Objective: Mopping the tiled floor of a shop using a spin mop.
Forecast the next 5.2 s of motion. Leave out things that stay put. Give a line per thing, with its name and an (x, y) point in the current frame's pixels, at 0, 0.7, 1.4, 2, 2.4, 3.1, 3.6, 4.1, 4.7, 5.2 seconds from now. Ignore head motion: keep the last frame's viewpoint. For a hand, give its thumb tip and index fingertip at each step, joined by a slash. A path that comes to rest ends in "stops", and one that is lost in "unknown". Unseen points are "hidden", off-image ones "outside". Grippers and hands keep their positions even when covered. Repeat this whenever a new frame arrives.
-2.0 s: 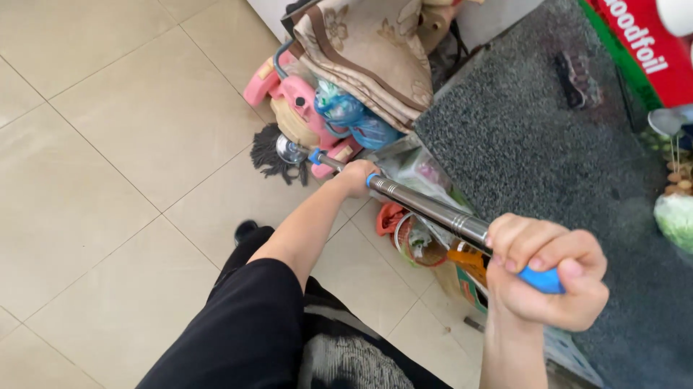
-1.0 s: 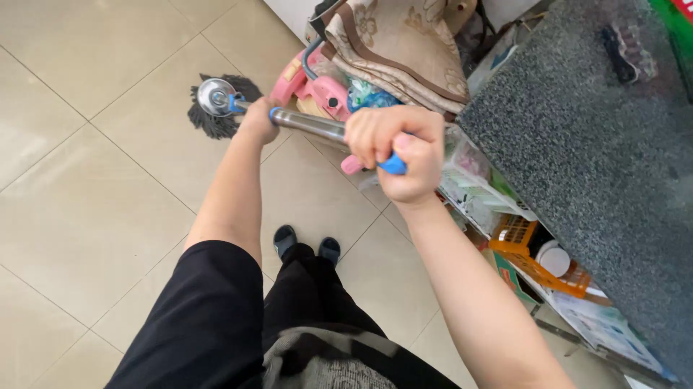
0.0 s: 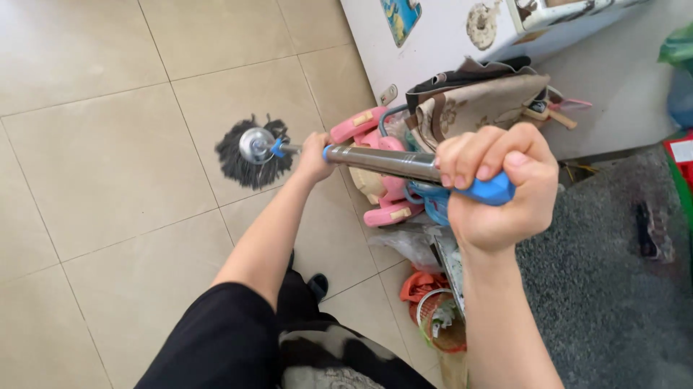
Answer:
spin mop with steel handle and gray head: (330, 153) (320, 113) (403, 269) (471, 321) (387, 364) outside outside outside hidden hidden
left hand: (338, 157)/(329, 147) (323, 127)/(325, 118) (378, 248)/(382, 245) (446, 274)/(448, 269) (383, 311)/(386, 304) outside outside outside outside unknown
right hand: (519, 157)/(489, 179) (449, 104)/(447, 120) (660, 309)/(632, 330) outside outside outside unknown

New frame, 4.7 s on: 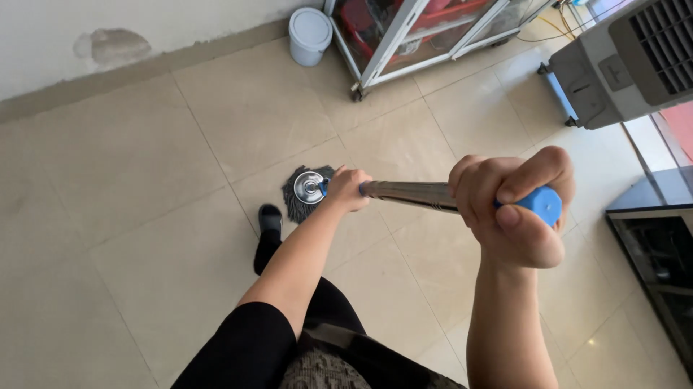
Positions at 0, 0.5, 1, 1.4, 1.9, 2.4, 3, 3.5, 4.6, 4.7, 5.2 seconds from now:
spin mop with steel handle and gray head: (367, 189) outside outside outside outside (340, 3) outside (380, 45) outside outside outside
left hand: (368, 195)/(369, 192) (316, 59)/(320, 51) (286, 14)/(305, 5) (287, 3)/outside (302, 15)/(317, 7) (336, 72)/(349, 67) (361, 38)/(365, 38) (371, 107)/(376, 109) (302, 22)/(305, 22) (289, 13)/(292, 14) outside
right hand: (508, 208)/(519, 191) outside outside outside outside outside outside outside outside outside outside

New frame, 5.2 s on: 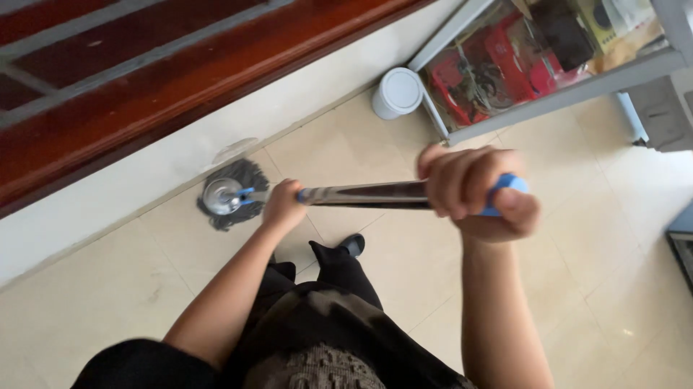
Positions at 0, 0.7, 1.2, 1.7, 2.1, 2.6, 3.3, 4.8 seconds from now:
spin mop with steel handle and gray head: (305, 196) (335, 205) (467, 151) (391, 209) (194, 314) (358, 285) (493, 273) (514, 336)
left hand: (301, 196)/(301, 195) (328, 200)/(327, 197) (460, 147)/(459, 146) (390, 195)/(395, 189) (217, 274)/(215, 270) (361, 253)/(353, 253) (475, 241)/(478, 239) (487, 286)/(494, 283)
right hand: (506, 198)/(480, 208) (509, 177)/(485, 191) (679, 166)/(657, 177) (585, 258)/(604, 245) (301, 356)/(295, 364) (564, 325)/(548, 346) outside outside

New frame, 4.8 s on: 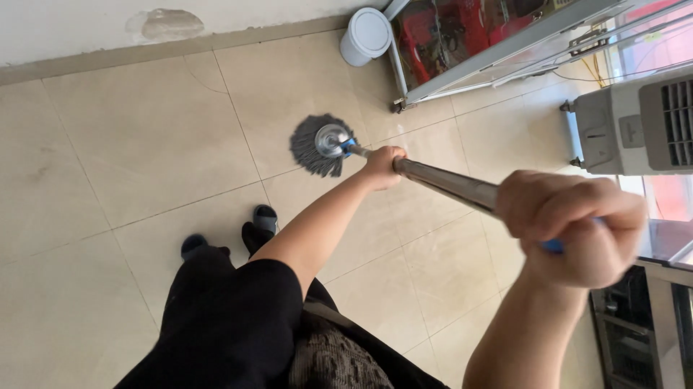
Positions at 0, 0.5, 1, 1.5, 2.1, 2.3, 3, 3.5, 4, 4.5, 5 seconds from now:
spin mop with steel handle and gray head: (402, 165) (303, 221) (93, 313) (378, 322) (400, 362) outside outside outside outside outside outside
left hand: (399, 170)/(406, 166) (320, 209)/(324, 207) (124, 283)/(132, 278) (371, 287)/(373, 285) (396, 309)/(401, 310) (323, 343)/(327, 343) (253, 377)/(257, 374) (427, 373)/(434, 374) outside outside outside
right hand: (564, 231)/(550, 235) (544, 316)/(512, 315) (201, 328)/(197, 339) outside outside outside outside outside outside outside outside

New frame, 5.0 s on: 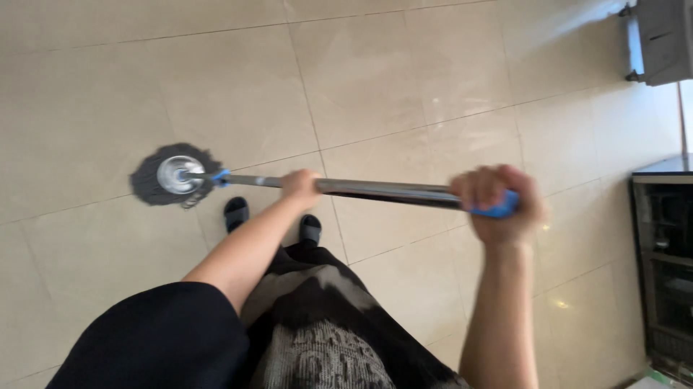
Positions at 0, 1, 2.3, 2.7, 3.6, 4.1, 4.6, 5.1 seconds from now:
spin mop with steel handle and gray head: (322, 186) (375, 245) (473, 346) (460, 350) (422, 374) outside outside outside
left hand: (320, 188)/(318, 188) (370, 226)/(374, 225) (448, 302)/(454, 304) (435, 304)/(442, 304) (394, 328)/(393, 328) (459, 363)/(467, 365) outside outside
right hand: (517, 172)/(501, 207) (672, 343)/(593, 345) outside outside outside outside outside outside

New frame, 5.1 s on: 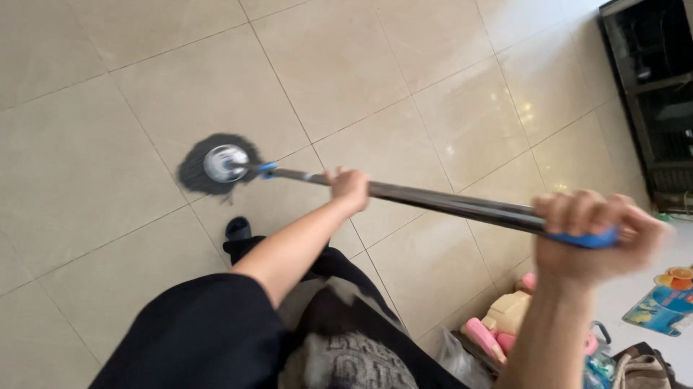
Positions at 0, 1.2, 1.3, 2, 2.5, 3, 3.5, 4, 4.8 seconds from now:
spin mop with steel handle and gray head: (372, 189) (273, 259) (263, 265) (436, 249) (400, 286) (274, 361) (494, 347) (512, 338) outside
left hand: (359, 190)/(363, 191) (267, 243)/(272, 238) (259, 248)/(265, 242) (419, 227)/(427, 227) (393, 254)/(399, 254) (266, 320)/(271, 315) (455, 304)/(461, 304) (484, 305)/(494, 303) (383, 366)/(387, 363)
right hand: (637, 213)/(590, 237) (442, 236)/(426, 272) (424, 241)/(410, 273) outside outside outside outside outside outside

